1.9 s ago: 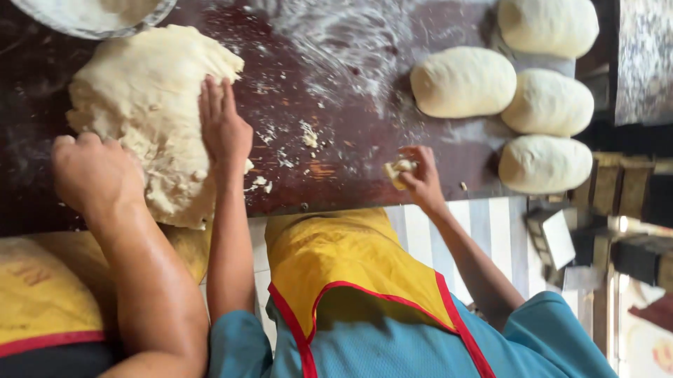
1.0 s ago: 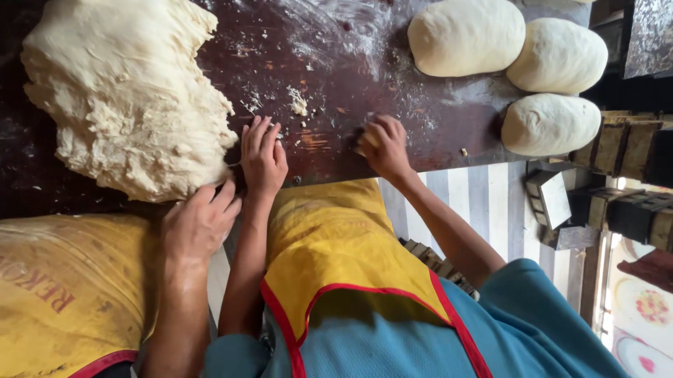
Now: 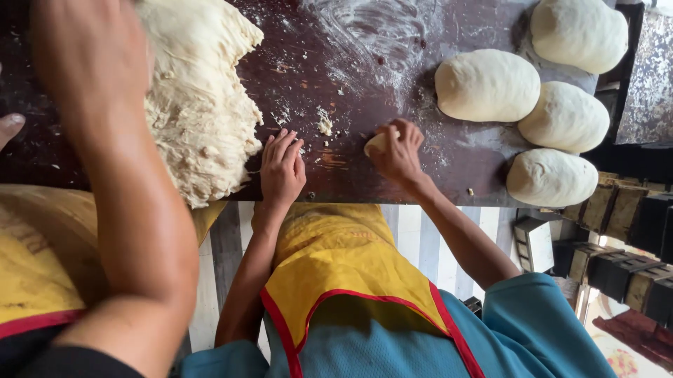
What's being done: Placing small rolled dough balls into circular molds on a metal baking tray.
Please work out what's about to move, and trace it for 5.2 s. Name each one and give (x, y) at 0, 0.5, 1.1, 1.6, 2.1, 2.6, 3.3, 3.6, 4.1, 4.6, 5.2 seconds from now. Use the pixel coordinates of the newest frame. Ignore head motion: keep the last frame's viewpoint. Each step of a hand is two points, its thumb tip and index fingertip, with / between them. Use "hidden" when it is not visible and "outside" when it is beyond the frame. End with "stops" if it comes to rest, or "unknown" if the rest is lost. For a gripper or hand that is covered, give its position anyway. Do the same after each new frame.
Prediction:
small dough ball: (376, 145) (389, 123) (377, 117) (368, 113) (374, 111) (379, 128) (365, 110) (362, 111) (356, 113) (363, 122) (372, 135)
left hand: (296, 151)/(299, 140) (296, 151)/(299, 140) (296, 150)/(299, 141) (296, 152)/(299, 142) (296, 152)/(299, 142) (296, 150)/(298, 141) (281, 62)/(267, 66) (364, 14)/(364, 28) (281, 142)/(280, 131) (294, 151)/(297, 143) (296, 148)/(298, 134)
right hand: (372, 150)/(383, 129) (395, 113)/(402, 117) (363, 118)/(367, 108) (363, 115)/(369, 100) (368, 118)/(374, 106) (373, 123)/(373, 106) (356, 109)/(361, 92) (356, 138)/(358, 112) (352, 116)/(359, 90) (350, 120)/(353, 103) (365, 136)/(370, 120)

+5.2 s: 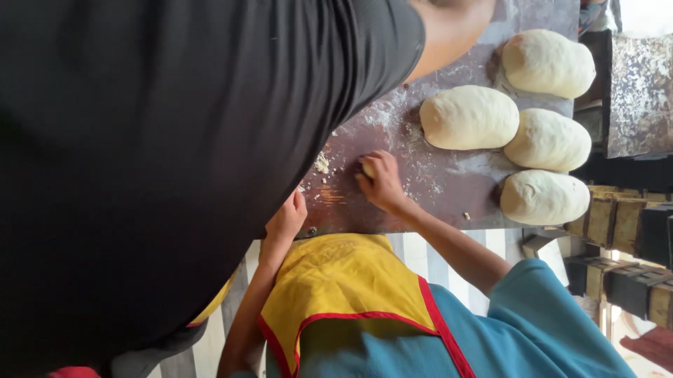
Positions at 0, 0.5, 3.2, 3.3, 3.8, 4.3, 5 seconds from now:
small dough ball: (369, 168) hidden outside outside outside hidden hidden
left hand: (299, 187)/(300, 174) (297, 190)/(295, 190) (316, 245)/(321, 238) (316, 256)/(321, 241) (344, 291)/(339, 275) (319, 308)/(312, 300) (256, 283)/(240, 280)
right hand: (362, 171)/(365, 156) (350, 162)/(350, 138) outside outside outside (434, 301)/(430, 308) (213, 192)/(202, 181)

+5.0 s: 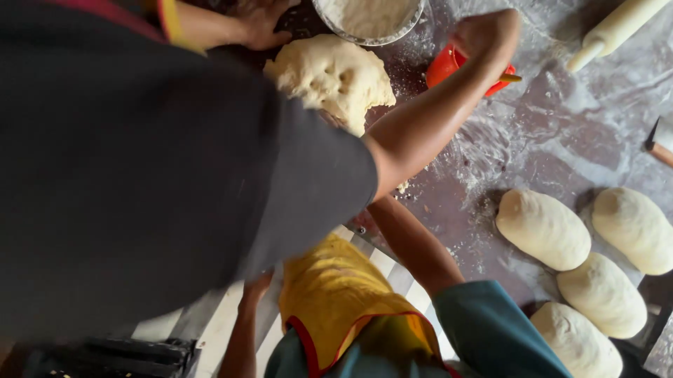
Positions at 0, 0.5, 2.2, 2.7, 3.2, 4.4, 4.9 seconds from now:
small dough ball: hidden hidden (442, 240) (439, 232) (455, 252) (443, 229) (446, 221)
left hand: (290, 246)/(277, 235) (372, 57)/(370, 65) unknown
right hand: (323, 149)/(320, 137) (310, 155)/(319, 119) (444, 245)/(445, 231) (437, 242)/(446, 227) (428, 234)/(441, 225) (443, 224)/(449, 214) (426, 222)/(435, 211)

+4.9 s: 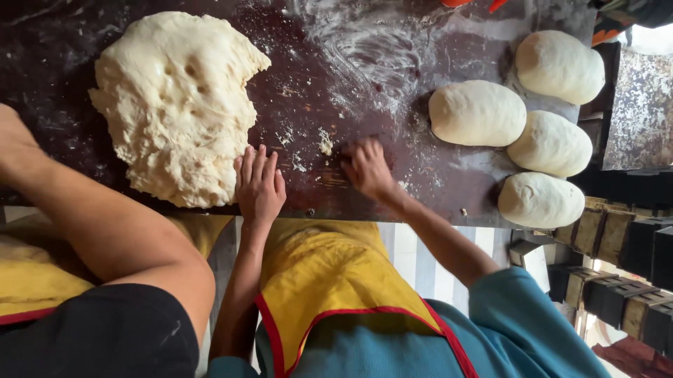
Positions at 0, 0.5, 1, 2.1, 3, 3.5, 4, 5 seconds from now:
small dough ball: (368, 154) (369, 144) (380, 145) (370, 149) (389, 139) (377, 145) stops
small scrap of dough: hidden hidden hidden (346, 191) (375, 145) hidden hidden hidden
left hand: (277, 170)/(274, 152) (196, 161)/(187, 148) (156, 178)/(156, 142) (355, 203)/(346, 188) (344, 174)/(337, 155) (282, 180)/(282, 171) (282, 182)/(284, 173) (290, 187)/(293, 179)
right hand: (349, 166)/(352, 150) (359, 148)/(363, 134) (367, 147)/(370, 135) (362, 157)/(362, 142) (381, 147)/(384, 132) (367, 150)/(368, 136) (355, 162)/(356, 151) (364, 145)/(390, 126)

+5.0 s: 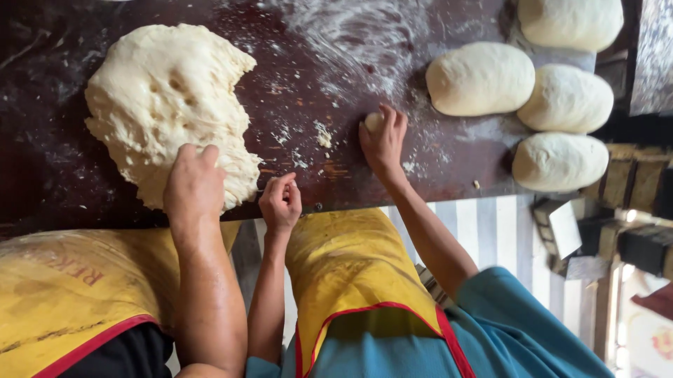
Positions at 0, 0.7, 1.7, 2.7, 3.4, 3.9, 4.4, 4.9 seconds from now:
small dough ball: (374, 123) outside (447, 370) hidden hidden hidden hidden hidden
small dough ball: hidden hidden hidden hidden hidden hidden (308, 183) (385, 187)
left hand: (292, 183)/(294, 175) (407, 231)/(411, 222) (372, 273)/(367, 260) (315, 254)/(309, 247) (144, 194)/(132, 193) (198, 154)/(183, 130) (202, 149)/(195, 112) (221, 147)/(214, 117)
right hand: (362, 129)/(386, 105) outside (448, 372)/(449, 365) (399, 228)/(397, 234) (190, 134)/(176, 124) (212, 147)/(199, 141) (310, 183)/(303, 186) (395, 180)/(394, 169)

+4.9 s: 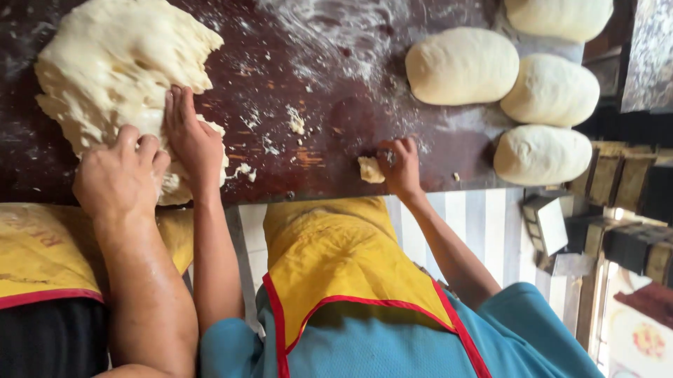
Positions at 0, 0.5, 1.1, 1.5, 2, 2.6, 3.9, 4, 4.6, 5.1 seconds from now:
small dough ball: (371, 169) (358, 159) (348, 153) (352, 169) hidden hidden (359, 138) (346, 153) (345, 128) (345, 109)
small scrap of dough: hidden hidden hidden hidden (267, 211) (282, 188) hidden hidden hidden hidden
left hand: (195, 120)/(186, 87) (222, 142)/(220, 125) (223, 175)/(202, 161) (226, 179)/(220, 170) (266, 204)/(267, 197) (292, 198)/(279, 191) (317, 172)/(302, 153) (290, 165)/(277, 151) (268, 170)/(267, 161) (269, 171)/(269, 161)
right hand: (382, 161)/(381, 150) (350, 156)/(351, 149) (341, 167)/(342, 153) (344, 169)/(340, 157) (325, 177)/(324, 163) (334, 147)/(333, 135) (351, 151)/(353, 133) (341, 161)/(341, 140) (323, 145)/(322, 135) (338, 115)/(342, 97)

